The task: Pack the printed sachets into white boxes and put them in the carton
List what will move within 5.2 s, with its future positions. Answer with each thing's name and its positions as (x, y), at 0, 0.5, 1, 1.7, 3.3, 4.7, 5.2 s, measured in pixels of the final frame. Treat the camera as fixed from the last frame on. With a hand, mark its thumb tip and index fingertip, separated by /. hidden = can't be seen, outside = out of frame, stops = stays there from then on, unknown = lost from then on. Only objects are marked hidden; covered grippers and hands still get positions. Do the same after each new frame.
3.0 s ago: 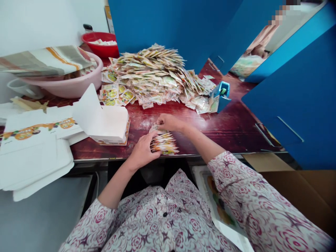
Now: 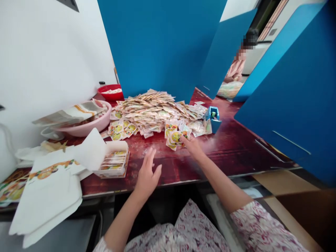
stack of printed sachets: (176, 137) (166, 165) (168, 174) (164, 173) (162, 178) (166, 169) (166, 171)
pale printed sachet: hidden (164, 153) (164, 153) (164, 153) (154, 157) hidden hidden
left hand: (158, 165)/(156, 149) (161, 168)/(163, 162) (162, 175)/(161, 158) (157, 177)/(159, 171) (157, 179)/(158, 178) (161, 173)/(162, 165) (161, 175)/(162, 177)
right hand: (179, 135)/(178, 137) (167, 165)/(165, 163) (168, 177)/(166, 157) (169, 174)/(166, 166) (156, 158)/(155, 154) (181, 130)/(182, 127) (162, 167)/(163, 171)

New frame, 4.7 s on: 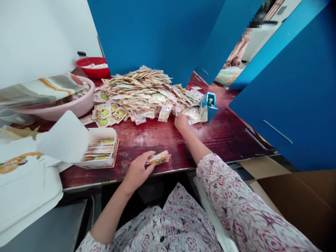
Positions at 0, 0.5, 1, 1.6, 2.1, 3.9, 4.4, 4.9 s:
stack of printed sachets: (159, 158) (159, 160) (159, 160) (160, 162) (160, 159) (156, 161) stops
left hand: (153, 162)/(155, 154) (154, 164)/(155, 166) (153, 164)/(153, 149) (155, 164)/(157, 163) (154, 164)/(156, 152) (153, 164)/(152, 150) (151, 170)/(153, 171) (153, 169)/(155, 159)
right hand: (176, 117)/(177, 114) (155, 156)/(156, 160) (162, 113)/(165, 110) (151, 154)/(155, 158) unknown

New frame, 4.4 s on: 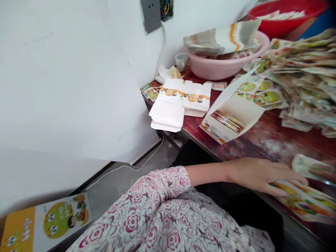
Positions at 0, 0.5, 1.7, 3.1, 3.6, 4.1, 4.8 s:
stack of printed sachets: (307, 201) (304, 198) (308, 197) (307, 196) (307, 197) (313, 198) (313, 197)
left hand: (289, 195)/(280, 195) (287, 195)/(307, 191) (290, 191)/(316, 158) (288, 192)/(313, 169) (289, 193)/(314, 169) (291, 192)/(315, 166) (291, 195)/(319, 169)

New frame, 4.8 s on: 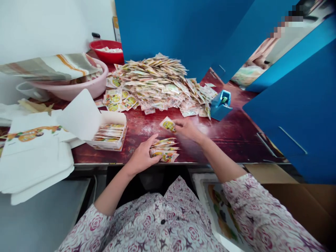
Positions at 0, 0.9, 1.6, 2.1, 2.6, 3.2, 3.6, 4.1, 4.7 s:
white printed box with lid: (109, 131) (107, 132) (124, 139) (128, 137) (144, 138) (145, 139) (150, 148) (144, 144) (143, 138)
stack of printed sachets: (165, 150) (157, 128) (123, 130) (125, 132) (146, 139) (150, 139) hidden hidden hidden
left hand: (160, 156)/(159, 134) (91, 131)/(80, 117) (107, 132)/(112, 123) (107, 130)/(115, 124) (114, 125)/(128, 119) (130, 132)/(130, 128) (129, 146)/(137, 137) (136, 159)/(142, 145) (145, 152)/(143, 142)
right hand: (175, 127)/(168, 125) (151, 132)/(152, 128) (119, 139)/(116, 121) (120, 137)/(121, 136) (151, 120)/(147, 119) (144, 125)/(143, 124) (154, 142)/(148, 137) (159, 147)/(147, 144) (154, 149)/(147, 138)

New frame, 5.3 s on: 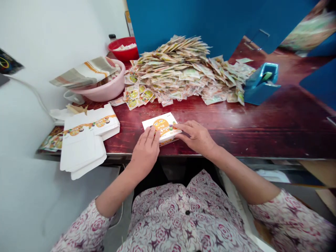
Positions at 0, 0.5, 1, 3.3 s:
white printed box with lid: (162, 130) (162, 129) (159, 129) (176, 123)
left hand: (157, 144)/(161, 131) (155, 141)/(157, 139) (154, 146)/(158, 142) (178, 135)/(181, 129)
right hand: (176, 133)/(172, 126) (178, 130)/(178, 133) (170, 139)/(166, 138) (228, 95)/(229, 102)

